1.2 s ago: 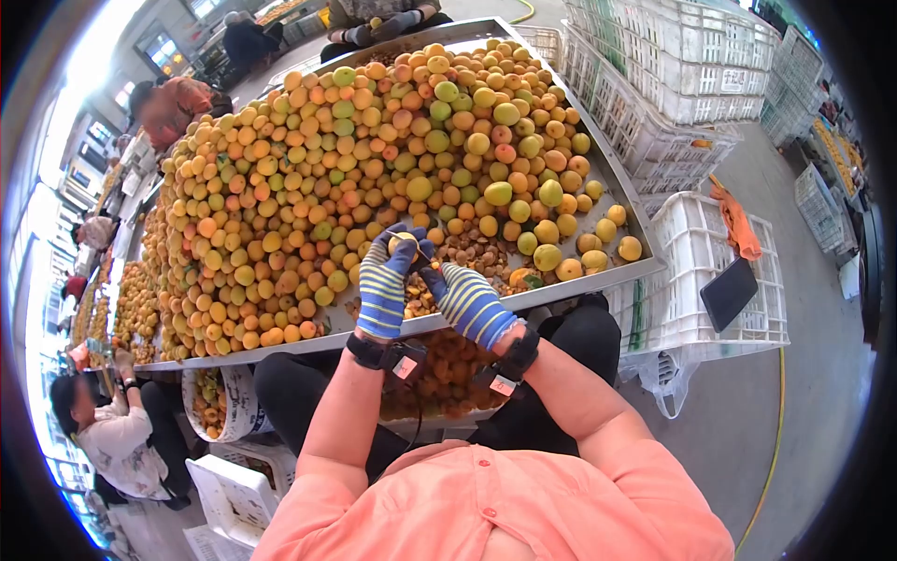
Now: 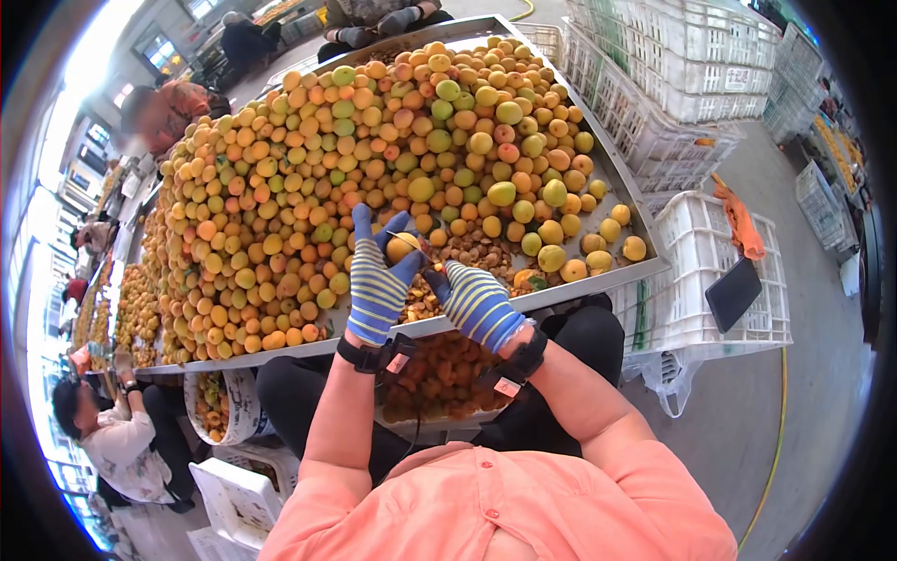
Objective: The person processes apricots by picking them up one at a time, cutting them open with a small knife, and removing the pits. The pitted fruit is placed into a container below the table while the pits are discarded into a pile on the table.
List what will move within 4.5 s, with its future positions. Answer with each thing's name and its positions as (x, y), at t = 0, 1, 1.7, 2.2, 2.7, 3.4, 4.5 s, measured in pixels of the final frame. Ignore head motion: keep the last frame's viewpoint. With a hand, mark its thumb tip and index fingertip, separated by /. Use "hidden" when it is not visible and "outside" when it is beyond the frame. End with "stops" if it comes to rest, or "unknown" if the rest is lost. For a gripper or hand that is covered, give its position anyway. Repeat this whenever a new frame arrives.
small curved knife with red handle: (433, 261) (460, 236) (454, 228) (443, 253) (516, 206) (537, 200) (429, 253)
yellow-orange apricot: (402, 248) (444, 264) (407, 256) (426, 267) (452, 280) hidden hidden
left hand: (416, 255)/(366, 206) (438, 253)/(450, 255) (377, 248)/(407, 242) (399, 255)/(424, 247) (429, 257)/(453, 254) (443, 253)/(479, 275) (398, 246)/(438, 243)
right hand: (430, 275)/(443, 278) (452, 252)/(458, 256) (440, 254)/(438, 248) (438, 276)/(437, 243) (488, 211)/(480, 234) (512, 198)/(498, 232) (431, 269)/(446, 254)

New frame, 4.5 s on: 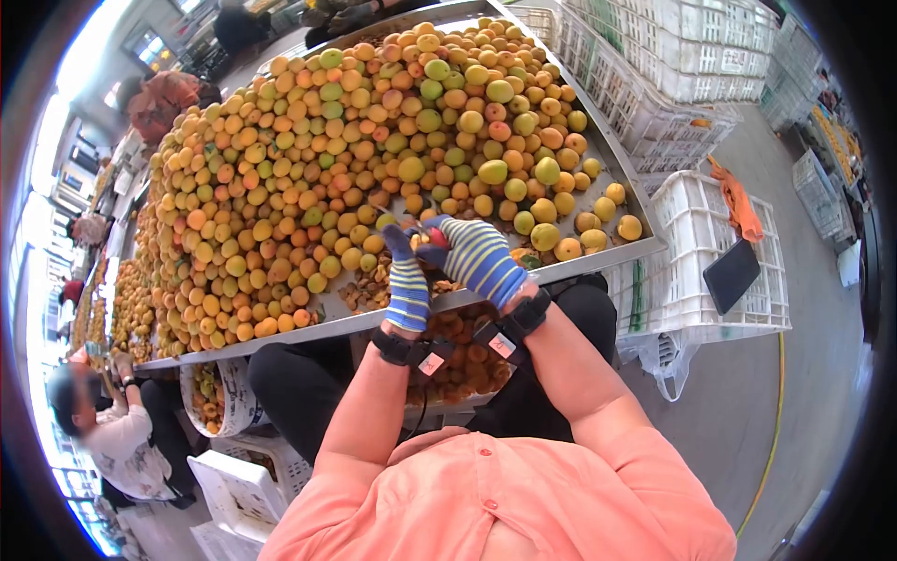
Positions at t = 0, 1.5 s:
small curved knife with red handle: (418, 231) (432, 209)
left hand: (387, 226)/(429, 222) (354, 266)/(352, 244)
right hand: (421, 248)/(436, 232) (435, 227)/(448, 218)

